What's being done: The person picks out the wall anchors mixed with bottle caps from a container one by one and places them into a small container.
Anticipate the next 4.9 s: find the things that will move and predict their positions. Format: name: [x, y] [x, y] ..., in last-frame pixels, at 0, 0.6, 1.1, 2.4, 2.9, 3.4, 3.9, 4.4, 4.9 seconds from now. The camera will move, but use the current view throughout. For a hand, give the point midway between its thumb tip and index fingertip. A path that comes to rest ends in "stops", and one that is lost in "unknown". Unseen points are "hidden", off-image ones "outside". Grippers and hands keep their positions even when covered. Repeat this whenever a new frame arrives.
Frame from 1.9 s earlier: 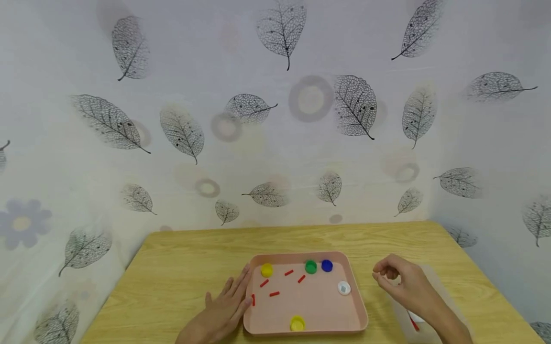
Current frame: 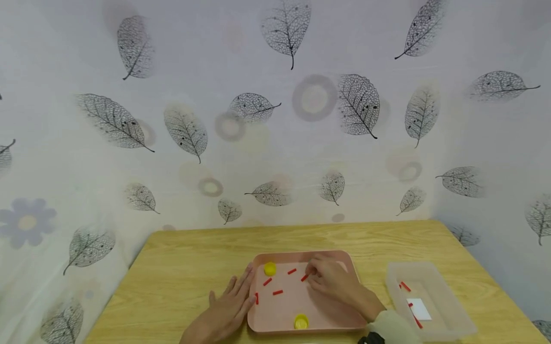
red wall anchor: [305, 278] [304, 279] [307, 280] [360, 274] [381, 266] [394, 264] [404, 266] [409, 268] [415, 273]
right hand: [309, 278] [303, 279] [307, 280] [362, 279] [385, 272] [397, 269] [407, 272] [413, 273] [419, 277]

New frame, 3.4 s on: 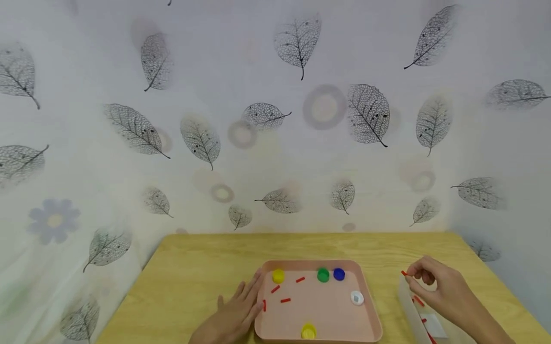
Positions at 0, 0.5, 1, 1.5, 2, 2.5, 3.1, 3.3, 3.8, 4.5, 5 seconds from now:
red wall anchor: [405, 273] [416, 276] [422, 279] [428, 284] [431, 313] stops
right hand: [408, 279] [420, 283] [426, 285] [432, 289] [431, 289] [412, 287] [384, 285] [375, 284] [344, 278] [309, 280] [290, 286]

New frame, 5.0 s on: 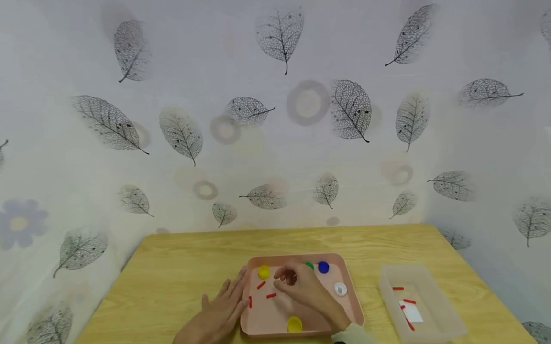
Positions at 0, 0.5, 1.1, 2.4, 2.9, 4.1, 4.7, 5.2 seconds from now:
red wall anchor: [271, 295] [271, 295] [270, 296] [277, 288] [295, 282] [361, 263] [388, 265] [395, 269]
right hand: [275, 282] [271, 291] [271, 299] [280, 291] [299, 284] [366, 268] [393, 271] [400, 274]

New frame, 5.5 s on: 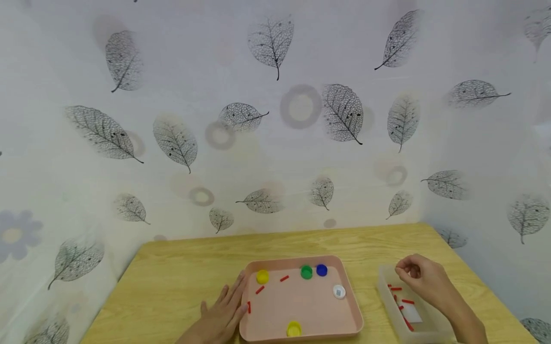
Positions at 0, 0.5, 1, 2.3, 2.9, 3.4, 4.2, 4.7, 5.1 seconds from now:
red wall anchor: [249, 307] [249, 307] [249, 307] [249, 307] [249, 307] [249, 307] [249, 307] [256, 304] [267, 302]
right hand: [398, 272] [388, 270] [368, 271] [296, 292] [265, 300] [251, 306] [249, 310] [255, 309] [269, 308]

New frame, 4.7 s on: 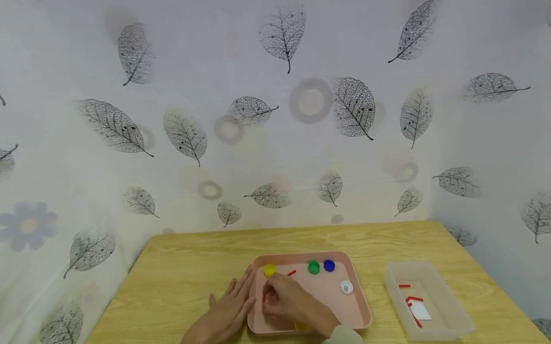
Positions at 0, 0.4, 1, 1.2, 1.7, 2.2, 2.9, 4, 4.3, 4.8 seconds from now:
red wall anchor: [263, 298] [275, 297] [304, 292] [313, 291] [341, 280] [363, 269] [389, 263] [410, 264] [410, 265] [407, 287]
right hand: [262, 303] [276, 303] [304, 295] [313, 293] [341, 285] [364, 274] [390, 266] [409, 267] [409, 268] [403, 268]

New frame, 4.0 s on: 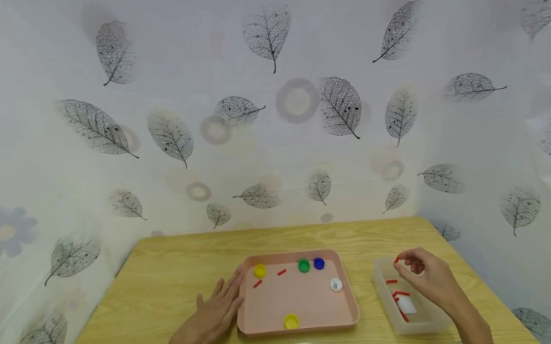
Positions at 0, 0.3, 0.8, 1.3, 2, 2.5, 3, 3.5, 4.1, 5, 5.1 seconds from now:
red wall anchor: [397, 260] [396, 260] [394, 283] stops
right hand: [395, 263] [396, 263] [390, 264] [369, 268] [337, 273] [312, 272] [294, 272] [283, 271] stops

